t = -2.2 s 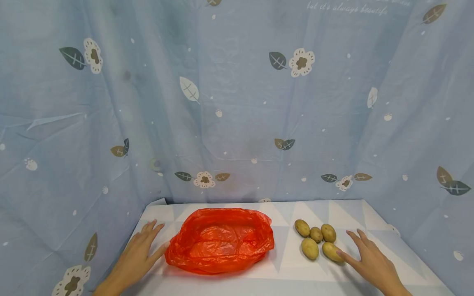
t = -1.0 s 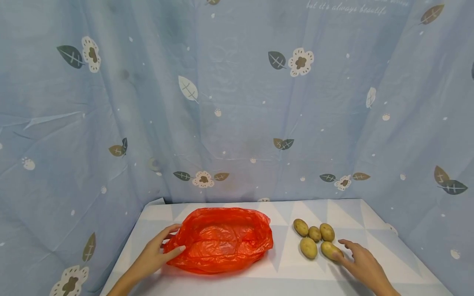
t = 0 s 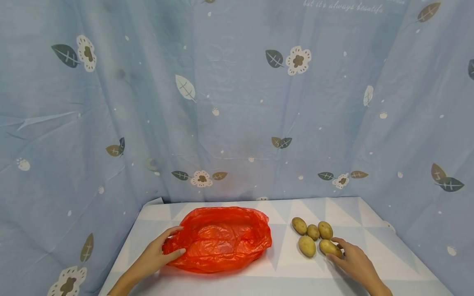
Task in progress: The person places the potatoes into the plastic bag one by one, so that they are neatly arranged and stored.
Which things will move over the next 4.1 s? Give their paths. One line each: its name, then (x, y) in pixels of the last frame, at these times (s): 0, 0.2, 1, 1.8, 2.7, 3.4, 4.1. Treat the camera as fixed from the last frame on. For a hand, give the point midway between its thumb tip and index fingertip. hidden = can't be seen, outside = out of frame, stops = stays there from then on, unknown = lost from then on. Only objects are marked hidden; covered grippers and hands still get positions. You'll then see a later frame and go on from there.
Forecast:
oblong yellow potato: (330, 249) (330, 249) (329, 248) (329, 247) (321, 239) (307, 235) (291, 230)
right hand: (328, 249) (327, 249) (325, 248) (326, 248) (318, 240) (301, 235) (285, 231)

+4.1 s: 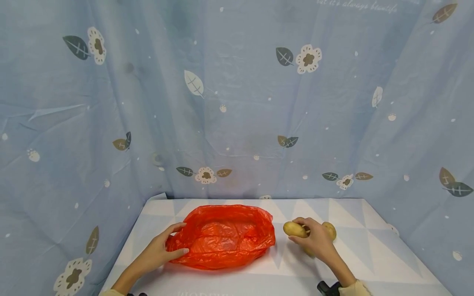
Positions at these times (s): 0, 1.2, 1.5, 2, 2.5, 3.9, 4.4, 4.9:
oblong yellow potato: (295, 229) (265, 226) (256, 225) (244, 223) (236, 222) (219, 223) (214, 223) (212, 225)
right hand: (289, 230) (259, 228) (250, 227) (238, 225) (229, 224) (213, 225) (208, 225) (206, 228)

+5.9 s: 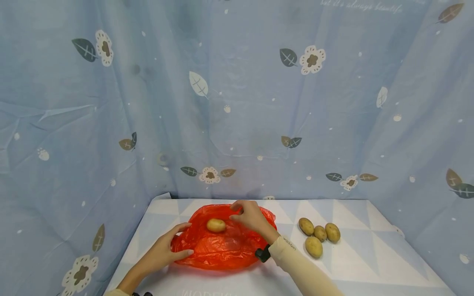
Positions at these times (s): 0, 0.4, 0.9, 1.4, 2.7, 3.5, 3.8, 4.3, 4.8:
plump yellow potato: (314, 247) (314, 247) (314, 247) (314, 247) (313, 246) (312, 245) (312, 245) (313, 243) (312, 237)
right hand: (228, 214) (251, 213) (277, 218) (296, 229) (310, 246) (308, 246) (307, 246) (309, 243) (307, 236)

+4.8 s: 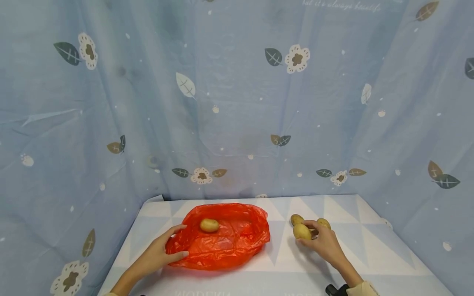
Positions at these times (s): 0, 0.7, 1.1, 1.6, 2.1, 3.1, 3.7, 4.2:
plump yellow potato: (302, 233) (299, 229) (295, 227) (290, 223) (285, 222) (270, 222) (258, 221) (250, 221)
right hand: (299, 232) (295, 229) (290, 227) (285, 224) (281, 222) (266, 222) (254, 221) (244, 223)

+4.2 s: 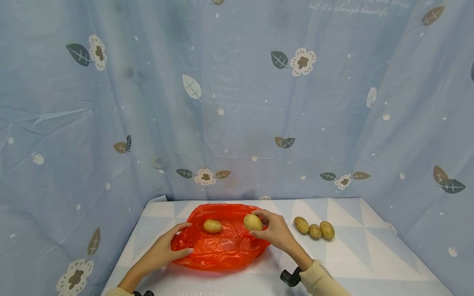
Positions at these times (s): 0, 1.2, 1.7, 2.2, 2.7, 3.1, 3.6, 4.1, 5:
plump yellow potato: (253, 223) (228, 229) (217, 234) (211, 237) stops
right hand: (248, 224) (223, 231) (212, 235) (205, 238) (202, 240) (201, 238) (215, 228) (243, 218) (289, 221)

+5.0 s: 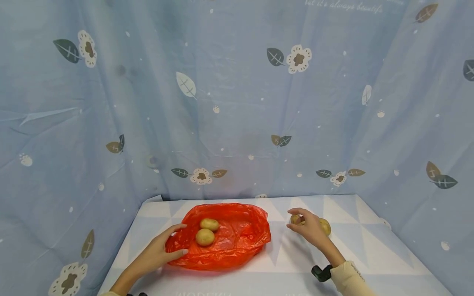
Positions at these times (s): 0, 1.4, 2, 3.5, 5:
oval speckled potato: (324, 227) (323, 226) (324, 225) (325, 223) (302, 219)
right hand: (286, 219) (321, 226) (322, 223) (321, 222) (298, 219)

